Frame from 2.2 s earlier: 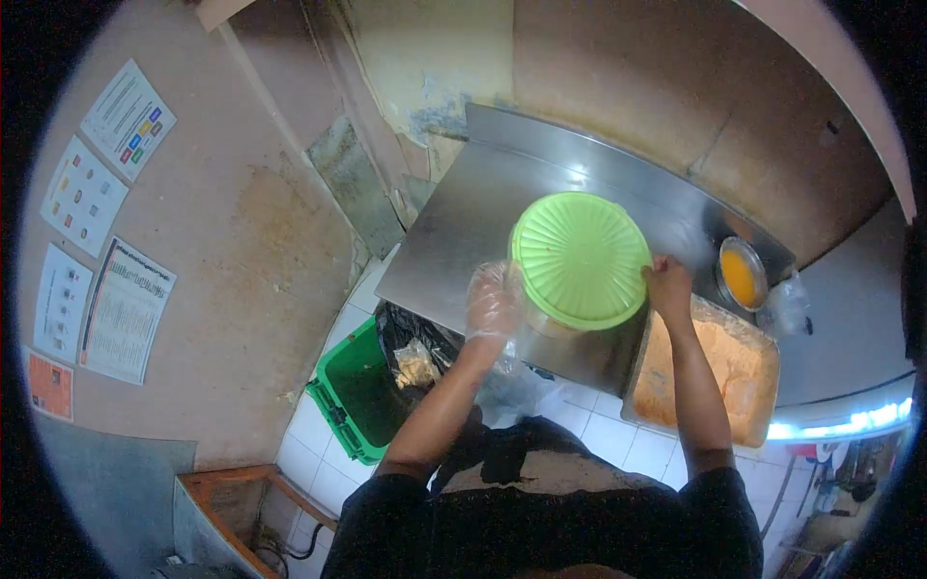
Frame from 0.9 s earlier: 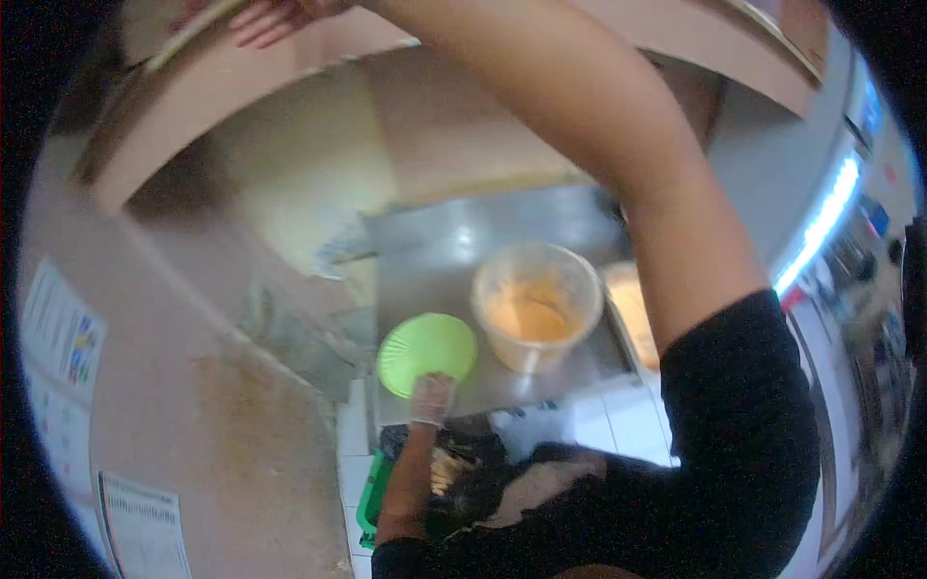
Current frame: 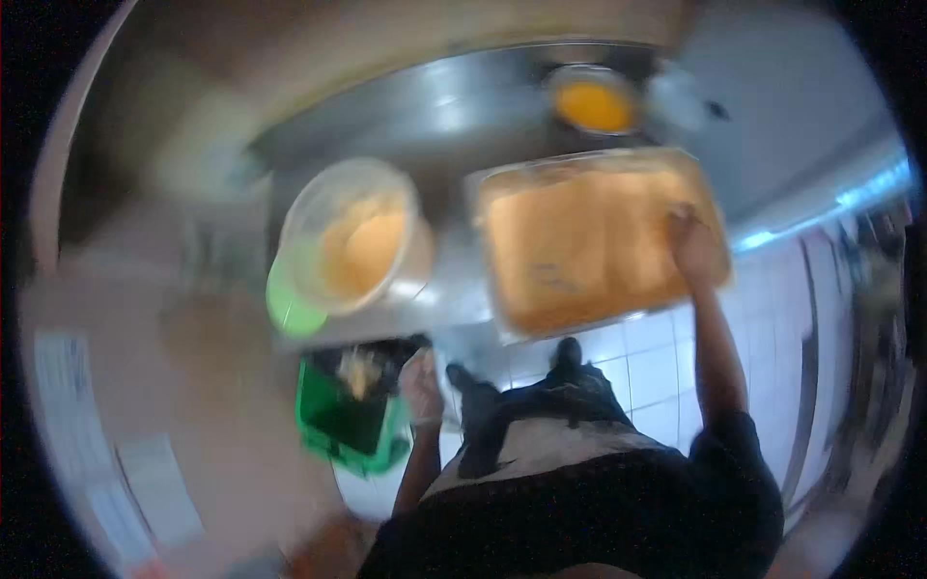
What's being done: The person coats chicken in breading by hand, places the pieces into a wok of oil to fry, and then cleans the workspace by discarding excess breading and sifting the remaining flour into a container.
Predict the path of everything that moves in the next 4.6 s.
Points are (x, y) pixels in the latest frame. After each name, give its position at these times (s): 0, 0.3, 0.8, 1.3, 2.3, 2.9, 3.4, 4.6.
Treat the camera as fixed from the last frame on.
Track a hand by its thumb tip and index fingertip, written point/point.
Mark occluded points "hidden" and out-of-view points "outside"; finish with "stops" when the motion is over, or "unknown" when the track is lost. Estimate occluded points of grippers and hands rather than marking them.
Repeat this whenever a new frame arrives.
rectangular metal breading tray: (597, 239) (597, 239) (597, 239) (597, 239) (597, 239) (609, 240) (650, 231) (619, 248)
crumpled flour-coated plastic glove: (679, 220) (616, 245) (348, 365) (357, 362) (365, 375) (365, 375) hidden hidden
left hand: (428, 363)/(424, 359) (434, 408)/(433, 402) (411, 488)/(419, 480) (379, 380)/(382, 392) (395, 425)/(389, 421) (493, 276)/(490, 277) (516, 352)/(500, 318) (512, 299)/(494, 278)
right hand: (667, 226)/(673, 219) (607, 253)/(601, 241) (340, 361)/(347, 360) (364, 362)/(370, 357) (402, 422)/(402, 418) (720, 230)/(723, 237) (777, 200)/(771, 203) (737, 249)/(738, 247)

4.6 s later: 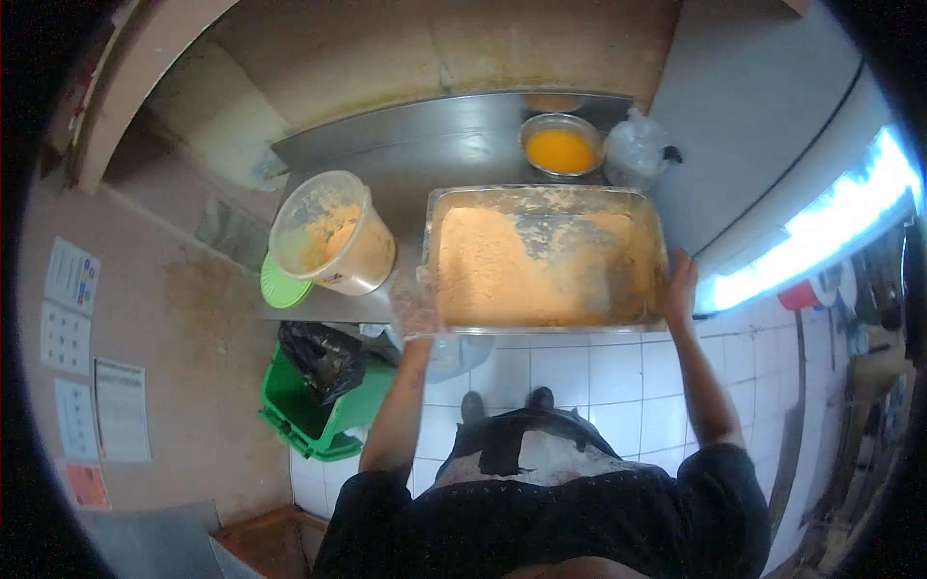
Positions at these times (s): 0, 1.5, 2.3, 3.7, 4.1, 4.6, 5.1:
metal sieve with red handle: hidden hidden hidden (79, 197) (551, 231) (589, 246) (589, 246)
left hand: (432, 289)/(418, 266) (580, 306)/(563, 277) (553, 286)/(556, 260) (126, 426)/(132, 422) (494, 361)/(484, 358) (554, 359)/(541, 339) (434, 286)/(435, 281)
right hand: (666, 262)/(671, 262) (572, 241)/(549, 250) (579, 215)/(552, 203) (624, 291)/(610, 281) (666, 339)/(652, 329) (591, 286)/(578, 279) (516, 239)/(532, 223)

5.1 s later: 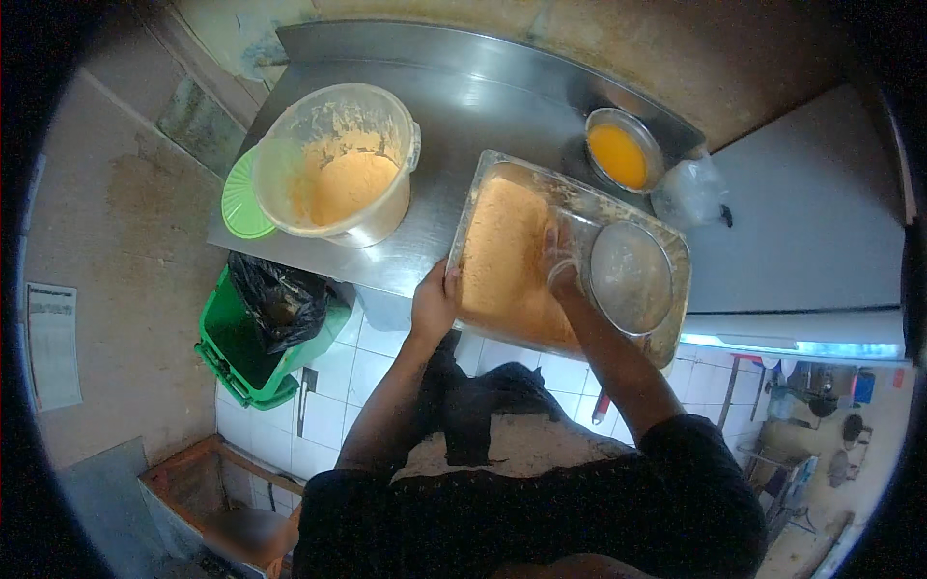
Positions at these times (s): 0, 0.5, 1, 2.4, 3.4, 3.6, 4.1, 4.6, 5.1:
left hand: (454, 270)/(451, 261) (446, 261)/(444, 252) (436, 253)/(445, 248) (427, 258)/(443, 253) (437, 261)/(440, 250) (441, 260)/(445, 249) (436, 257)/(443, 248) stops
right hand: (544, 231)/(563, 218) (499, 208)/(490, 205) (527, 223)/(509, 223) (533, 239)/(510, 238) (470, 219)/(482, 195) (475, 268)/(474, 250) (528, 295)/(525, 295) (492, 242)/(473, 245) (637, 241)/(614, 239)

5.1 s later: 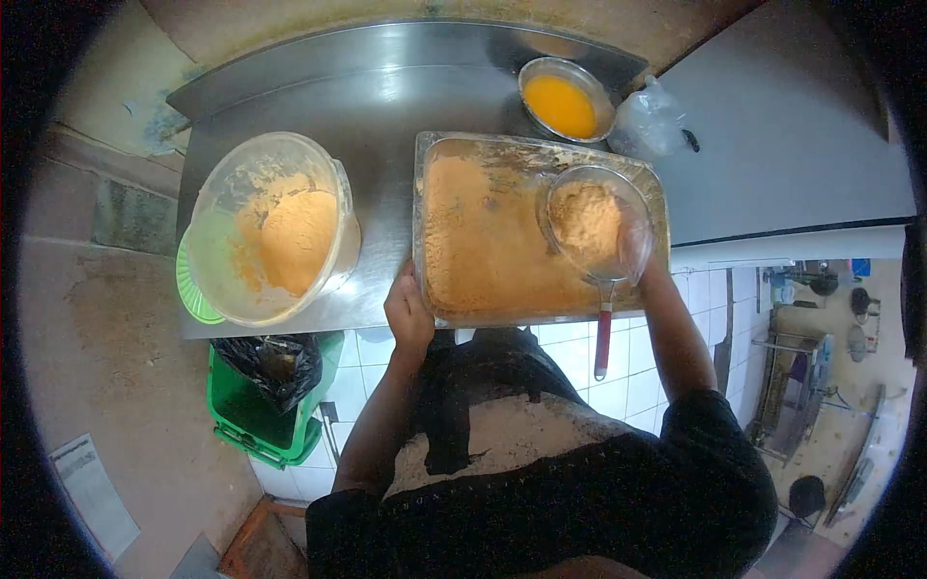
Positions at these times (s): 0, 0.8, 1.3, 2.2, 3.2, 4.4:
right hand: (612, 196)/(586, 198) (447, 259)/(437, 243) (447, 254)/(436, 264) (526, 286)/(523, 272) (501, 278)/(509, 250) (598, 215)/(577, 203)

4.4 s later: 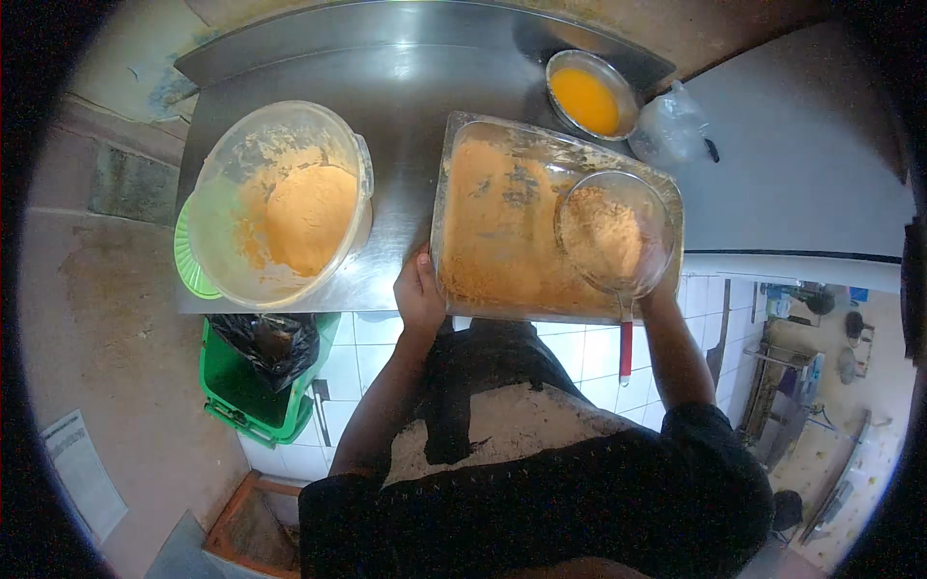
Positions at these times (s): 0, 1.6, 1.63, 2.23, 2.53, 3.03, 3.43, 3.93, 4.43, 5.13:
metal sieve with red handle: (614, 232) (614, 232) (614, 232) (614, 232) (614, 232) (614, 232) (614, 232) (611, 225) (604, 218) (564, 206)
left hand: (424, 254)/(431, 241) (428, 249)/(432, 238) (428, 249)/(432, 239) (434, 249)/(432, 239) (434, 249)/(429, 241) (436, 246)/(432, 239) (435, 246)/(432, 238) (422, 251)/(409, 239) (377, 434)/(364, 426) (451, 450)/(449, 449)
right hand: (625, 220)/(605, 205) (513, 294)/(501, 282) (505, 292)/(493, 279) (457, 276)/(445, 259) (454, 285)/(446, 276) (505, 265)/(490, 267) (644, 221)/(634, 213) (613, 319)/(619, 316) (645, 290)/(634, 278) (617, 270)/(608, 250)

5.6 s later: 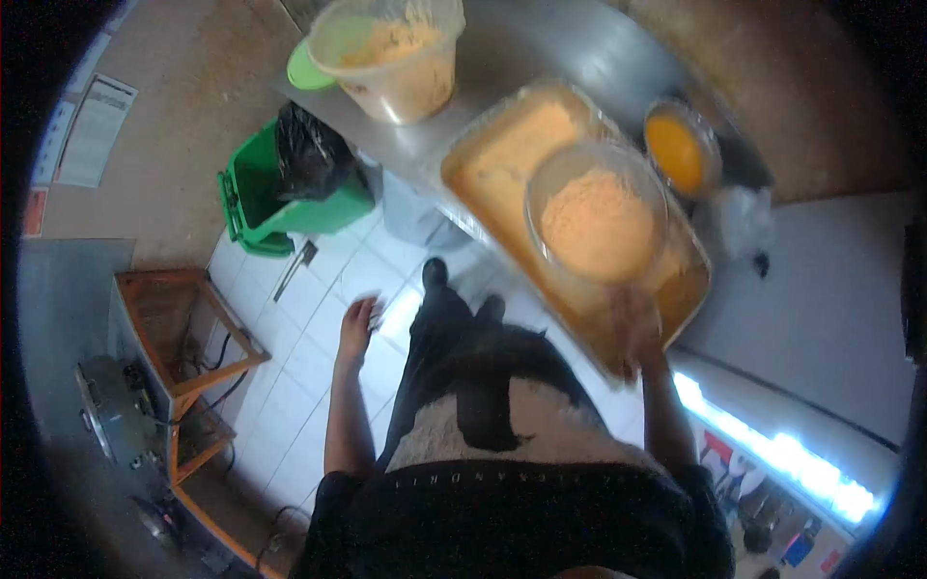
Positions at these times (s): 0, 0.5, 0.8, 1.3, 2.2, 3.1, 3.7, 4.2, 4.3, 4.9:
metal sieve with red handle: (597, 214) (590, 224) (586, 213) (603, 217) (584, 191) (602, 221) (572, 183) (579, 181) (609, 222) (602, 197)
left hand: (373, 306)/(381, 302) (398, 327)/(395, 323) (357, 359)/(363, 368) (369, 328)/(373, 326) (384, 333)/(388, 336) (393, 329)/(396, 327) (385, 349)/(388, 346) (390, 341)/(391, 342) (391, 331)/(392, 329) (406, 316)/(411, 316)
right hand: (607, 284)/(608, 274) (607, 290)/(606, 277) (608, 300)/(605, 292) (625, 296)/(620, 276) (616, 275)/(613, 273) (628, 295)/(623, 293) (620, 284)/(617, 292) (629, 304)/(630, 297) (622, 306)/(630, 286) (636, 278)/(632, 273)

